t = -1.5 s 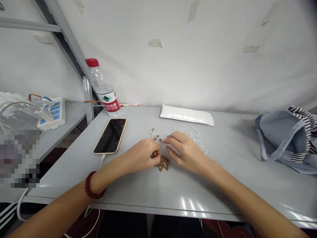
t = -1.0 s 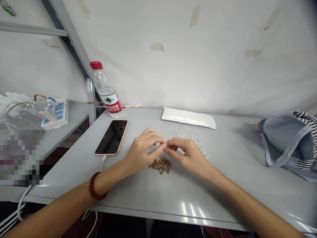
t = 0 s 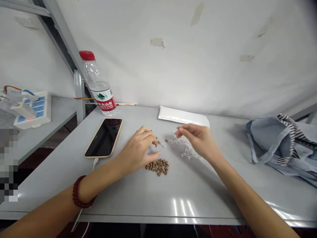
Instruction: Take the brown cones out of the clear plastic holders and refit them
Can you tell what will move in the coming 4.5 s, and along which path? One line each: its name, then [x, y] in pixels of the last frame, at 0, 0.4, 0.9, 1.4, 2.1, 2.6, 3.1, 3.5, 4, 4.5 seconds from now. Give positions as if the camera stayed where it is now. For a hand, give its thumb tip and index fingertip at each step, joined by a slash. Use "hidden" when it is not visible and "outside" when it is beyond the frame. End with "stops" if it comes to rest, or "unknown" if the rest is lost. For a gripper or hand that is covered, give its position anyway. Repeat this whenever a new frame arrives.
small brown cone: hidden hidden [146, 160] [146, 156] [163, 156] [165, 160] [166, 165] [155, 149] hidden hidden
clear plastic holder: hidden hidden [175, 142] [177, 141] [164, 155] [166, 158] [167, 163] [154, 147] hidden hidden
left hand: [157, 150]/[157, 148] [152, 147]/[157, 136] [141, 160]/[144, 161] [144, 155]/[143, 158] [162, 156]/[162, 160] [170, 167]/[165, 161] [170, 168]/[167, 162] [159, 156]/[155, 144] [142, 164]/[146, 162] [150, 160]/[147, 162]
right hand: [179, 129]/[176, 132] [186, 134]/[180, 134] [180, 143]/[174, 144] [178, 142]/[177, 142] [164, 155]/[159, 155] [166, 161]/[167, 154] [166, 162]/[165, 149] [181, 145]/[179, 142] [184, 159]/[179, 154] [181, 151]/[177, 152]

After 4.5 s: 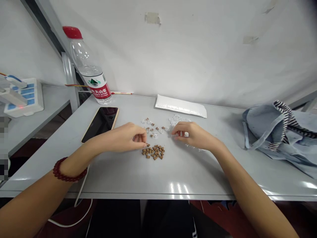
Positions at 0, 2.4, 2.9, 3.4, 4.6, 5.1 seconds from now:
clear plastic holder: hidden hidden hidden hidden [187, 142] [175, 138]
right hand: [177, 138]/[173, 138] [172, 134]/[166, 134] [177, 133]/[172, 132] [182, 124]/[177, 123] [191, 144]/[187, 144] [177, 141]/[176, 141]

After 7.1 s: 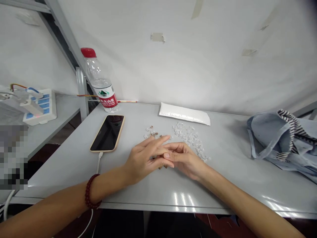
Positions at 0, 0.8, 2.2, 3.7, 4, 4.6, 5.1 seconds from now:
small brown cone: hidden hidden hidden [167, 153] [166, 153] [156, 147] hidden
left hand: [174, 161]/[174, 137] [169, 151]/[167, 146] [160, 172]/[159, 165] [166, 155]/[170, 155] [167, 157]/[171, 151] [161, 152]/[159, 146] [152, 143]/[154, 137]
right hand: [164, 154]/[157, 153] [169, 136]/[161, 134] [180, 134]/[177, 133] [171, 152]/[166, 150] [169, 151]/[162, 151] [180, 142]/[176, 138] [208, 152]/[204, 148]

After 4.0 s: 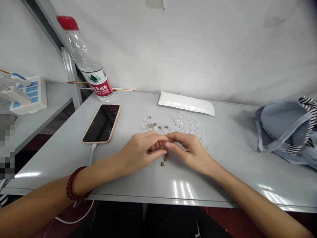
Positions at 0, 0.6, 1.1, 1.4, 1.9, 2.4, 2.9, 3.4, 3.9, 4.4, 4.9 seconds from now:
small brown cone: [164, 145] [153, 139] hidden hidden hidden hidden hidden hidden hidden hidden hidden
clear plastic holder: hidden hidden hidden [202, 130] [184, 136] [184, 135] [166, 143] [162, 147] [163, 153] [166, 157] [164, 167]
small brown cone: hidden hidden hidden hidden [150, 154] [146, 154] [158, 147] [161, 149] [163, 154] [165, 158] [164, 168]
left hand: [164, 149]/[169, 143] [158, 145]/[156, 138] [149, 135]/[152, 129] [150, 133]/[153, 135] [148, 156]/[152, 153] [144, 155]/[144, 155] [156, 148]/[154, 149] [161, 152]/[159, 154] [164, 156]/[159, 161] [166, 157]/[155, 164] [166, 165]/[147, 169]
right hand: [166, 143]/[160, 143] [179, 134]/[175, 129] [211, 144]/[206, 140] [201, 133]/[202, 134] [188, 139]/[184, 140] [188, 136]/[185, 140] [171, 143]/[167, 143] [172, 149]/[161, 151] [180, 151]/[163, 154] [174, 154]/[163, 159] [169, 164]/[163, 169]

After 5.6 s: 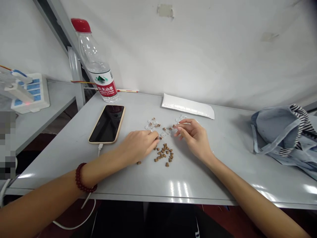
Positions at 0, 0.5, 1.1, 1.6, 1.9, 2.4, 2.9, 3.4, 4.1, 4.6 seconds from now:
clear plastic holder: hidden hidden hidden hidden [177, 119] [182, 121] [170, 132] [166, 144] [166, 149] [166, 159]
small brown cone: hidden hidden hidden hidden hidden hidden [148, 152] [165, 146] [165, 151] [166, 160]
left hand: [157, 140]/[155, 142] [160, 145]/[157, 151] [158, 146]/[158, 152] [157, 144]/[152, 151] [153, 145]/[150, 153] [156, 146]/[153, 151] [146, 152]/[144, 154] [162, 147]/[164, 149] [165, 153]/[161, 156] [170, 159]/[160, 162]
right hand: [179, 127]/[180, 123] [178, 128]/[175, 122] [183, 128]/[177, 124] [184, 123]/[176, 122] [185, 122]/[173, 122] [186, 122]/[182, 123] [179, 137]/[171, 135] [169, 145]/[167, 143] [169, 147]/[165, 148] [171, 156]/[165, 163]

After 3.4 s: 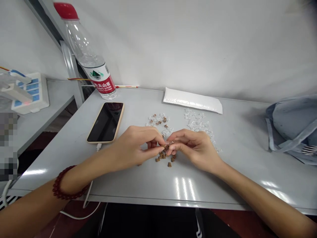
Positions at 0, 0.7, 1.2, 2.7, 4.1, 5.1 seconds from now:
clear plastic holder: [167, 143] [167, 150] [167, 161] [167, 122] hidden hidden
small brown cone: [165, 146] [166, 152] [167, 162] [165, 122] hidden hidden
small brown cone: hidden hidden hidden [148, 155] [166, 143] [165, 140]
left hand: [163, 147]/[165, 149] [166, 154]/[161, 157] [171, 161]/[161, 164] [146, 155]/[145, 157] [167, 145]/[167, 147] [165, 139]/[155, 149]
right hand: [171, 144]/[168, 143] [170, 148]/[166, 149] [173, 157]/[165, 166] [175, 123]/[166, 119] [171, 142]/[162, 142] [175, 141]/[165, 142]

